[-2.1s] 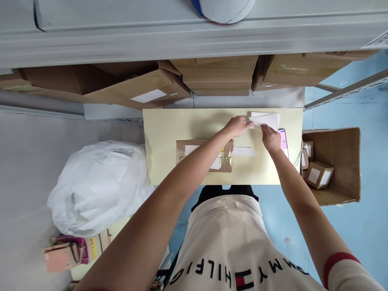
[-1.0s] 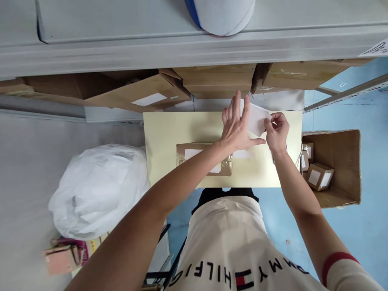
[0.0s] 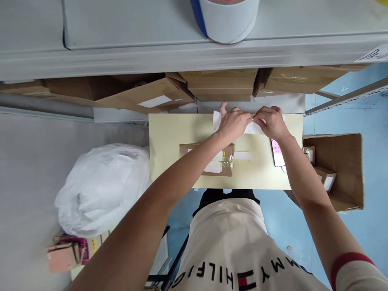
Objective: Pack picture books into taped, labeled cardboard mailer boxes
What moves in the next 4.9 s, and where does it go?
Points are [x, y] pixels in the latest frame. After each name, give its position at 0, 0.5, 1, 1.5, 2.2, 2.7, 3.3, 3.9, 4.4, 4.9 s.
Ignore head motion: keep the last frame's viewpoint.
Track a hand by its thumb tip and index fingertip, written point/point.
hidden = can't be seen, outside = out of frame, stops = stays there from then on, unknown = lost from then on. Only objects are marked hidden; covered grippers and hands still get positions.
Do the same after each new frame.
white shipping label: [229, 122] [237, 121] [236, 124] [218, 176] [146, 241] [139, 243] [152, 232] [180, 211] [186, 176] [179, 186]
label backing paper: hidden hidden hidden hidden hidden hidden hidden [154, 197] [129, 181] hidden
left hand: [251, 120]/[254, 124] [242, 109]/[243, 113] [243, 115]/[244, 108] [201, 184]/[197, 178] [114, 277]/[150, 235] [141, 271]/[161, 243] [162, 253]/[174, 244] [167, 219]/[167, 221] [101, 186]/[99, 186] unknown
right hand: [253, 118]/[251, 122] [264, 121]/[260, 108] [244, 130]/[250, 103] [240, 171]/[254, 152] [157, 248]/[149, 242] [147, 260]/[148, 253] [163, 253]/[169, 241] [186, 214]/[197, 207] [202, 184]/[213, 183] [180, 197]/[194, 194]

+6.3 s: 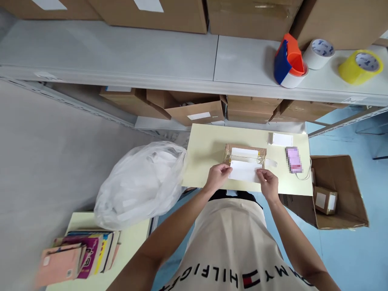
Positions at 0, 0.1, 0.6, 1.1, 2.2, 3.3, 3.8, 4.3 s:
small taped cardboard mailer box: [245, 157] [245, 157] [245, 157] [245, 157] [245, 157] [248, 165] [295, 191] [316, 199]
white shipping label: [244, 171] [245, 167] [245, 157] [244, 157] [243, 159] [248, 167] [328, 203] [364, 216]
left hand: [232, 168]/[231, 171] [232, 164]/[231, 165] [232, 155]/[227, 148] [231, 156]/[225, 148] [233, 176]/[239, 162] [234, 156]/[232, 153] [322, 185]/[312, 176] [342, 202]/[338, 189]
right hand: [257, 170]/[255, 171] [257, 166]/[255, 167] [254, 156]/[253, 157] [254, 161]/[253, 158] [247, 171]/[247, 158] [270, 168]/[270, 165] [356, 222]/[347, 214] unknown

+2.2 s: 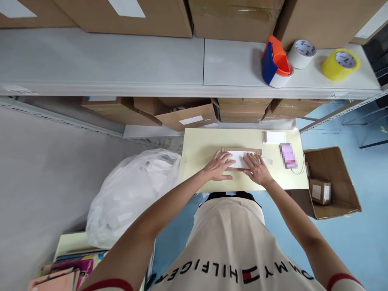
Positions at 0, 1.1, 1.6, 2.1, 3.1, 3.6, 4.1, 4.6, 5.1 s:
small taped cardboard mailer box: [241, 159] [245, 165] [292, 186] [313, 191] stops
white shipping label: [240, 159] [245, 167] [324, 194] [357, 202] hidden hidden hidden hidden hidden
orange and blue tape dispenser: [275, 61] [275, 61] [275, 61] [275, 61] [275, 61] [275, 61] [272, 61] [261, 118] [250, 162]
white tape roll: [281, 76] [281, 76] [281, 76] [281, 76] [281, 76] [281, 76] [283, 70] [274, 128] [248, 177]
left hand: [231, 177]/[236, 163] [231, 158]/[229, 155] [317, 178]/[308, 169] [337, 191]/[332, 180] [225, 195]/[221, 186] [225, 149]/[222, 142] [280, 72]/[269, 75] [260, 129]/[253, 125] [246, 174]/[248, 171]
right hand: [245, 171]/[244, 158] [267, 166]/[266, 163] [351, 209]/[342, 202] unknown

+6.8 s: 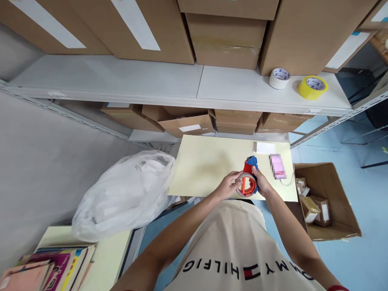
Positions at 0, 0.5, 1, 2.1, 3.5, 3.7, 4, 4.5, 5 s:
orange and blue tape dispenser: [250, 173] [245, 172] [246, 175] [250, 167] [298, 116] [299, 80] [271, 81] [242, 145] [245, 161]
white tape roll: [246, 184] [242, 182] [243, 184] [240, 178] [277, 73] [278, 70] [265, 86] stops
left hand: [244, 180]/[246, 172] [240, 173]/[242, 171] [240, 173]/[243, 172] [234, 169]/[238, 164] [274, 65]/[274, 70] [274, 55]/[273, 64] [275, 103]/[264, 86] [243, 147]/[244, 148] [238, 166]/[241, 165]
right hand: [251, 165]/[247, 167] [250, 166]/[246, 170] [252, 171]/[246, 173] [250, 181]/[251, 178] [296, 131]/[288, 131] [301, 97]/[295, 97] [275, 106]/[270, 103] [251, 157]/[256, 141] [255, 170]/[249, 161]

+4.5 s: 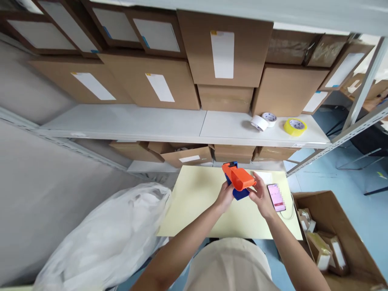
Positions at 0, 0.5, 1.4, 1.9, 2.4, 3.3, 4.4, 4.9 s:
orange and blue tape dispenser: [239, 179] [243, 194] [245, 201] [245, 200] [245, 200] [245, 200] [251, 206] [242, 216]
white tape roll: [259, 124] [259, 124] [259, 124] [252, 130] [269, 114] stops
yellow tape roll: [295, 127] [295, 127] [295, 127] [295, 127] [295, 127] [254, 167] [214, 229] [215, 233]
left hand: [239, 181]/[241, 181] [236, 199]/[239, 198] [242, 206]/[243, 203] [242, 119]/[248, 122] [269, 105]/[267, 106] [260, 178]/[266, 168] [215, 218]/[211, 217] [213, 218]/[210, 218]
right hand: [247, 191]/[251, 174] [253, 203]/[247, 194] [249, 217]/[246, 204] unknown

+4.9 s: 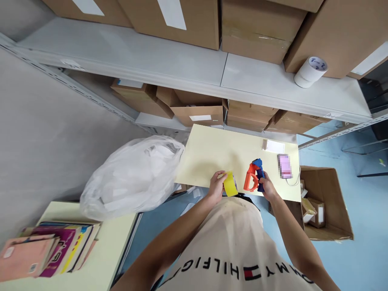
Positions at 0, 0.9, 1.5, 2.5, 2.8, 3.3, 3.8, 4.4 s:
orange and blue tape dispenser: [255, 175] [251, 168] [253, 177] [255, 172] [252, 173] [249, 167] stops
yellow tape roll: [230, 185] [238, 188] [239, 188] [244, 182] [241, 183] [241, 178] stops
left hand: [230, 173]/[225, 173] [237, 175]/[240, 173] [239, 173]/[242, 173] [241, 167]/[244, 164] [239, 168]/[241, 171] [244, 181]/[242, 171] [242, 182]/[239, 172] [249, 184]/[244, 174]
right hand: [259, 180]/[258, 173] [248, 177]/[254, 164] [254, 188]/[252, 173] [260, 184]/[256, 167] [256, 183]/[251, 169] [239, 184]/[238, 174] [255, 176]/[255, 181] [265, 171]/[269, 179]

